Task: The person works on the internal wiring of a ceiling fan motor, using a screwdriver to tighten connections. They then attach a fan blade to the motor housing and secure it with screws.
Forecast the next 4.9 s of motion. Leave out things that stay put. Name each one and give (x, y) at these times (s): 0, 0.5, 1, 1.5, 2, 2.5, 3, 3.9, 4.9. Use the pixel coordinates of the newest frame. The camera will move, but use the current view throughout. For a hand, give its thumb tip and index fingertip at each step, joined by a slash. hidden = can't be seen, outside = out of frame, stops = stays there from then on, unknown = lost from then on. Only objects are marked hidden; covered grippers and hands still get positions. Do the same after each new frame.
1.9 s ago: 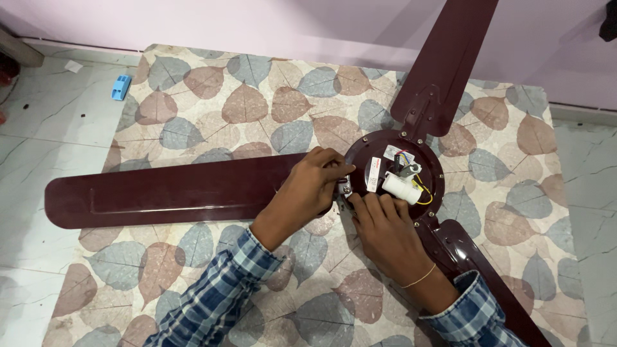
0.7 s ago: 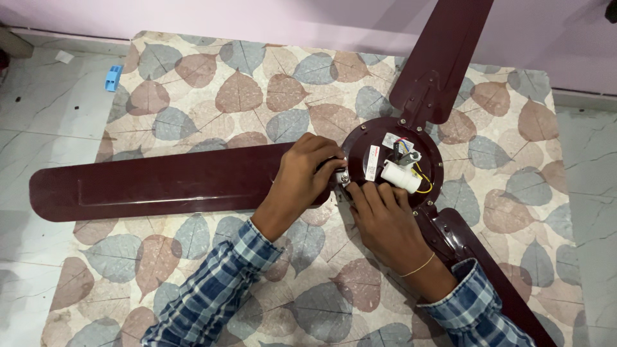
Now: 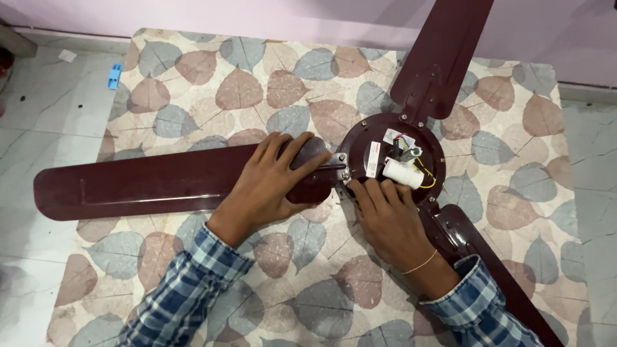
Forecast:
maroon ceiling fan with round motor housing: (393, 163) (393, 165) (392, 166) (394, 165) (395, 164) (394, 164) (395, 166) (396, 163) (380, 170)
long maroon fan blade: (181, 180) (179, 173) (179, 176) (190, 169) (191, 175) (185, 176) (185, 172) (188, 166) (178, 151)
left hand: (317, 209)/(330, 152) (304, 210)/(336, 162) (303, 211)/(336, 165) (328, 173)/(331, 141) (343, 161)/(342, 152) (340, 159)/(345, 146) (338, 158)/(346, 150) (348, 161)/(341, 148) (317, 181)/(325, 188)
right hand: (356, 209)/(353, 181) (358, 210)/(351, 179) (359, 211)/(350, 180) (366, 212)/(350, 177) (369, 211)/(351, 176) (375, 214)/(352, 176) (366, 212)/(351, 177) (351, 215)/(355, 176) (347, 130)/(344, 115)

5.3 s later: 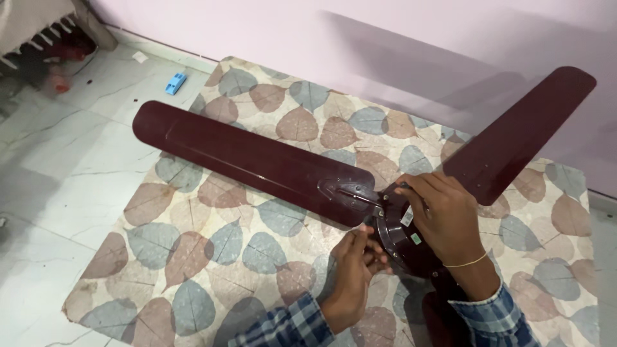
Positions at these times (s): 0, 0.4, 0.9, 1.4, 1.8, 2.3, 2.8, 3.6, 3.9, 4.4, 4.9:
long maroon fan blade: (255, 164) (255, 159) (256, 153) (249, 150) (241, 167) (260, 161) (264, 161) (253, 162) stops
left hand: (364, 227)/(373, 238) (350, 214)/(356, 220) (343, 211)/(349, 219) (345, 212)/(354, 214) (346, 213)/(357, 216) (350, 207)/(359, 210) (355, 207)/(365, 214) (356, 214)/(366, 217) (357, 215)/(370, 225) (326, 198)/(334, 249) (326, 194)/(321, 244)
right hand: (398, 191)/(401, 181) (397, 194)/(404, 187) (392, 192)/(401, 188) (382, 197)/(401, 192) (387, 197)/(410, 194) (419, 208)/(399, 188) (442, 215)/(419, 189) (406, 202)/(413, 201) (401, 197)/(411, 196) (407, 208)/(388, 240) (380, 212)/(362, 249)

